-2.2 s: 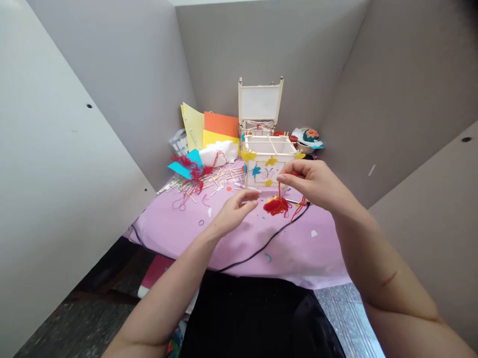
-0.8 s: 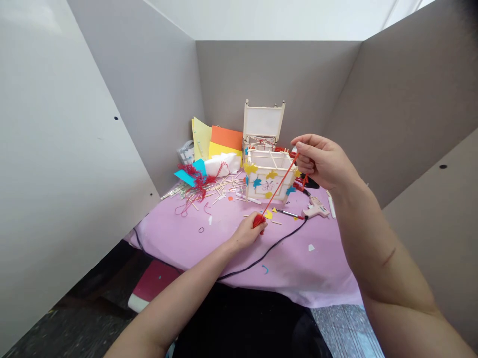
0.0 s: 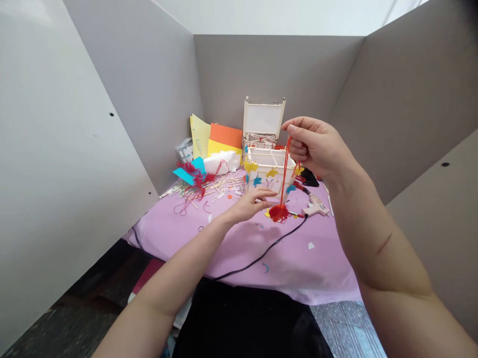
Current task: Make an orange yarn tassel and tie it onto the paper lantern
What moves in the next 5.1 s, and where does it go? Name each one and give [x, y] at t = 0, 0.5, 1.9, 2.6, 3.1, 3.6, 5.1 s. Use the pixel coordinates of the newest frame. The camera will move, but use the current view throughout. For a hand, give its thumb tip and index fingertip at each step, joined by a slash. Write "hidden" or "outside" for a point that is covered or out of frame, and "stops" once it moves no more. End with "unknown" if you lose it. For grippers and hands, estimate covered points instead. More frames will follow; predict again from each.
orange yarn tassel: [279, 213] [275, 222] [265, 219] [253, 194] [249, 203] [253, 197] [263, 211]
red-handled scissors: hidden [300, 180] [300, 180] [300, 180] [297, 173] hidden [277, 239]
left hand: [273, 203]/[279, 196] [262, 208]/[266, 209] [256, 217]/[256, 228] [251, 188]/[251, 193] [249, 196]/[249, 196] [249, 189]/[247, 198] [258, 214]/[263, 214]
right hand: [284, 128]/[289, 131] [260, 192]/[262, 194] [260, 219]/[261, 208] [306, 176]/[305, 177] [299, 172]/[301, 175] unknown

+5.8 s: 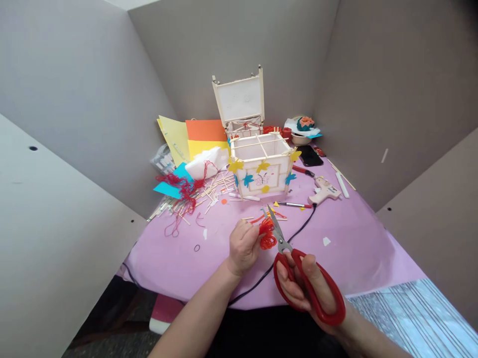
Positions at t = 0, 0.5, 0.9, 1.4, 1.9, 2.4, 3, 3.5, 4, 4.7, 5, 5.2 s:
orange yarn tassel: [267, 234] [272, 237] [274, 239] [274, 238] [260, 226] [259, 228] [272, 236] [249, 216] [258, 225] [263, 229] [264, 228] [253, 220]
red-handled scissors: [294, 266] [295, 265] [295, 264] [297, 260] [308, 259] [287, 262] [299, 255] [281, 281] [284, 254] [287, 250] [290, 246] [299, 252]
left hand: [261, 233]/[268, 236] [269, 239]/[274, 240] [270, 241]/[275, 240] [272, 239]/[274, 238] [251, 223]/[258, 226] [252, 227]/[258, 230] [266, 237]/[272, 238] [239, 213]/[246, 212] [248, 221]/[253, 228] [258, 225]/[263, 233] [257, 225]/[261, 233] [245, 216]/[249, 226]
right hand: [303, 252]/[282, 281] [319, 251]/[281, 279] [318, 254]/[281, 279] [317, 253]/[288, 278] [345, 259]/[290, 267] [306, 240]/[272, 277] [324, 231]/[293, 267] [298, 265]/[266, 292] [302, 235]/[270, 265] [300, 233]/[274, 259] [309, 229]/[279, 253] [320, 242]/[282, 264]

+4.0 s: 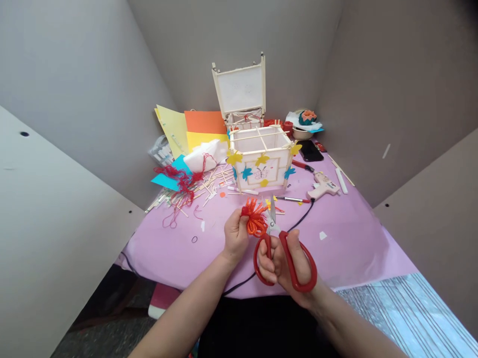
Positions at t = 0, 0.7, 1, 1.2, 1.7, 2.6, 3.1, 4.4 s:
orange yarn tassel: [255, 218] [260, 222] [261, 222] [250, 213] [243, 210] [260, 227] [266, 227] [254, 215]
red-handled scissors: [279, 247] [282, 242] [286, 239] [294, 245] [281, 268] [276, 252] [278, 250] [274, 260]
left hand: [245, 214]/[250, 221] [255, 218]/[259, 226] [254, 218]/[258, 227] [242, 209]/[246, 219] [234, 201]/[241, 206] [255, 215]/[256, 225] [262, 224]/[267, 229] [248, 207]/[246, 220]
right hand: [298, 228]/[265, 257] [297, 226]/[270, 251] [306, 222]/[275, 246] [316, 235]/[277, 256] [286, 259]/[272, 285] [277, 245]/[269, 263] [280, 247]/[275, 263] [278, 254]/[266, 272]

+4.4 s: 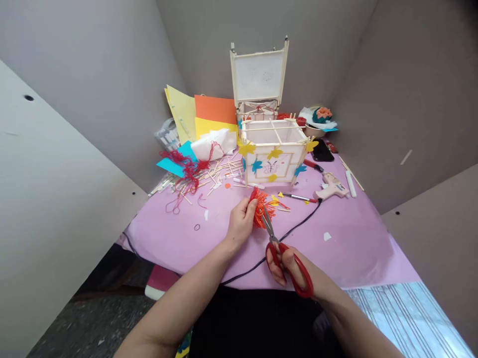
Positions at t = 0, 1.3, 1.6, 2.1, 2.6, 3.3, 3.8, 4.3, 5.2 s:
orange yarn tassel: [261, 209] [269, 216] [270, 216] [244, 201] [247, 204] [255, 209] [264, 215] [265, 212] [239, 199]
red-handled scissors: [281, 255] [279, 240] [278, 238] [279, 253] [274, 263] [276, 264] [274, 251] [275, 254] [279, 261]
left hand: [255, 200]/[252, 213] [263, 208]/[259, 220] [266, 211]/[262, 223] [241, 191]/[243, 198] [247, 195]/[245, 205] [255, 203]/[254, 209] [262, 209]/[259, 219] [262, 211]/[262, 217] [240, 196]/[238, 201]
right hand: [287, 249]/[270, 266] [284, 234]/[270, 248] [281, 235]/[270, 245] [290, 257]/[268, 262] [278, 264]/[265, 274] [278, 265]/[267, 277] [274, 254]/[264, 255] unknown

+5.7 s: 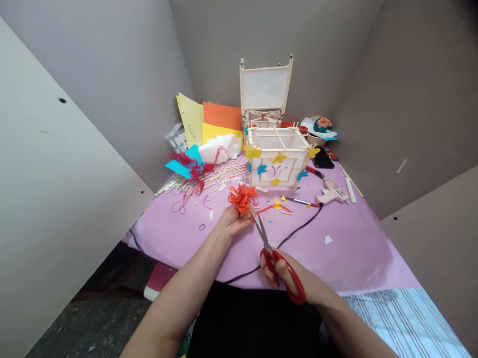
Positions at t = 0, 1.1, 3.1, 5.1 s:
orange yarn tassel: [243, 199] [259, 210] [267, 223] [254, 209]
red-handled scissors: [274, 260] [270, 241] [280, 248] [290, 258]
left hand: [249, 201]/[240, 206] [261, 205]/[259, 213] [273, 223]/[268, 226] [260, 210]/[258, 211]
right hand: [278, 258]/[265, 271] [269, 245]/[263, 247] [272, 254]/[276, 257] [287, 273]/[291, 265]

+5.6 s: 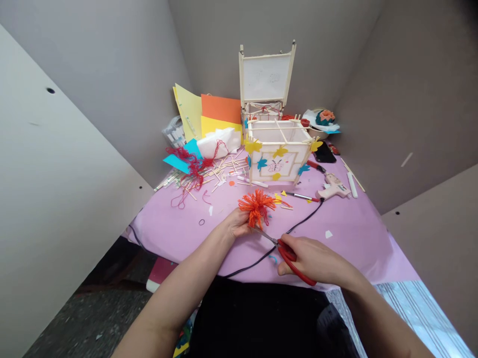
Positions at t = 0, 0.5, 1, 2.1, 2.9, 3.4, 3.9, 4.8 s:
orange yarn tassel: [257, 208] [259, 209] [266, 212] [255, 205] [245, 193] [243, 179] [235, 166] [257, 178]
red-handled scissors: [286, 253] [282, 252] [278, 249] [303, 237] [354, 200] [331, 174] [315, 155] hidden
left hand: [260, 205]/[264, 209] [262, 213]/[259, 216] [264, 200]/[261, 213] [252, 192]/[254, 199] [246, 177]/[248, 179] [247, 161]/[247, 163] [234, 161]/[238, 159] [262, 154]/[251, 152]
right hand: [277, 269]/[288, 257] [272, 269]/[278, 254] [264, 256]/[276, 255] [290, 239]/[296, 238] [335, 193]/[347, 202] unknown

